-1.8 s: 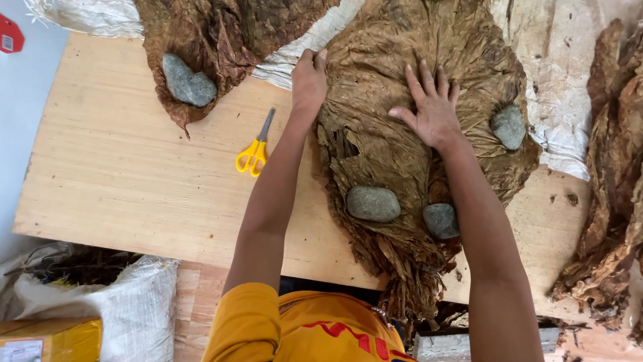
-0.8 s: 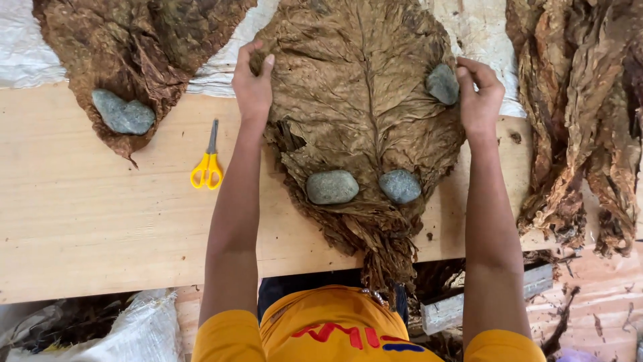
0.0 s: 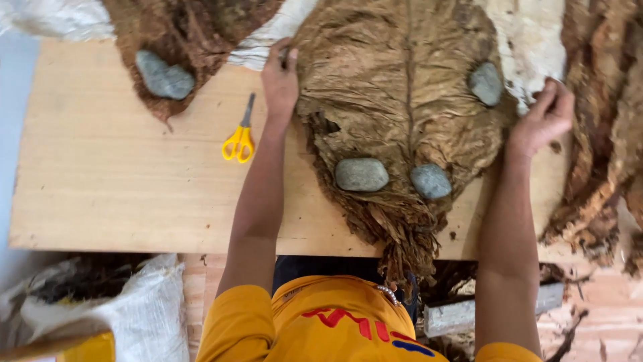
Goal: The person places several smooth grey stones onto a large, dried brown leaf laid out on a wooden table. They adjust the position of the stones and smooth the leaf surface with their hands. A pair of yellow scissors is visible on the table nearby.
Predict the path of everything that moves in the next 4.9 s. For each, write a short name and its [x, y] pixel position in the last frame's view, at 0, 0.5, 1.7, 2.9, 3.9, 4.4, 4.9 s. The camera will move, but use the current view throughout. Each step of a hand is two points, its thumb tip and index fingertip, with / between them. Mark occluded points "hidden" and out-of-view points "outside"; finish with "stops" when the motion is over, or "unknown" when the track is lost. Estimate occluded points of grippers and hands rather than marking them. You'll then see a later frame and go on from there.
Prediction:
left hand: [293, 51]/[289, 39] [291, 43]/[289, 44] [290, 43]/[263, 45] [286, 36]/[290, 48] [287, 36]/[291, 44] [285, 36]/[288, 49] [285, 40]/[280, 39]
right hand: [554, 84]/[547, 82] [520, 93]/[515, 99] [499, 159]/[497, 139] [513, 127]/[524, 124] [493, 116]/[502, 120] [512, 124]/[517, 122] [508, 123]/[523, 112]

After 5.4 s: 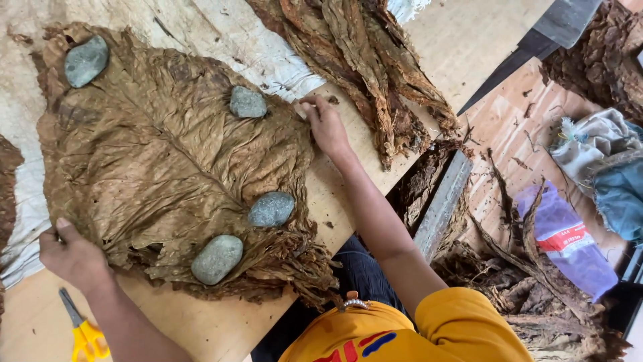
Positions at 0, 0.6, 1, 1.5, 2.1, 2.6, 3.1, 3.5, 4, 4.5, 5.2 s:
large dried brown leaf: [176, 153] [177, 151] [177, 151] [176, 150] [186, 162] [182, 165] [181, 166] [177, 162] stops
left hand: [56, 220]/[71, 235] [59, 219]/[70, 229] [60, 219]/[68, 224] [62, 218]/[69, 223] [44, 227]/[42, 222] [56, 219]/[63, 215] [54, 219]/[61, 217] [51, 220]/[60, 220] [57, 219]/[63, 217] [59, 222]/[69, 223] [63, 222]/[73, 220]
right hand: [304, 106]/[301, 103] [301, 116]/[295, 109] [292, 124]/[292, 113] [302, 114]/[297, 106] [297, 123]/[297, 111] [241, 183]/[223, 170] [251, 179]/[249, 174] [210, 151]/[199, 150] [184, 170]/[184, 147] [104, 142]/[96, 113] [75, 180]/[61, 140]

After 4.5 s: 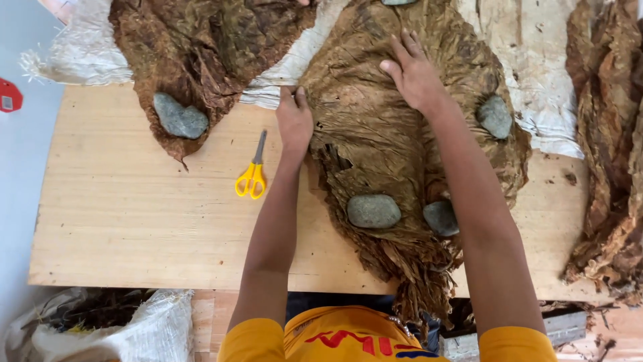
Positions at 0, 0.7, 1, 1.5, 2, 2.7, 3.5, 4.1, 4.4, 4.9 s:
right hand: [384, 62]/[393, 36] [339, 71]/[353, 35] [342, 89]/[344, 58] [337, 143]/[334, 90] [401, 154]/[398, 109] [498, 163]/[509, 162] [509, 170]/[531, 147] [484, 215]/[491, 203] [488, 224]/[495, 216] [527, 205]/[520, 197]

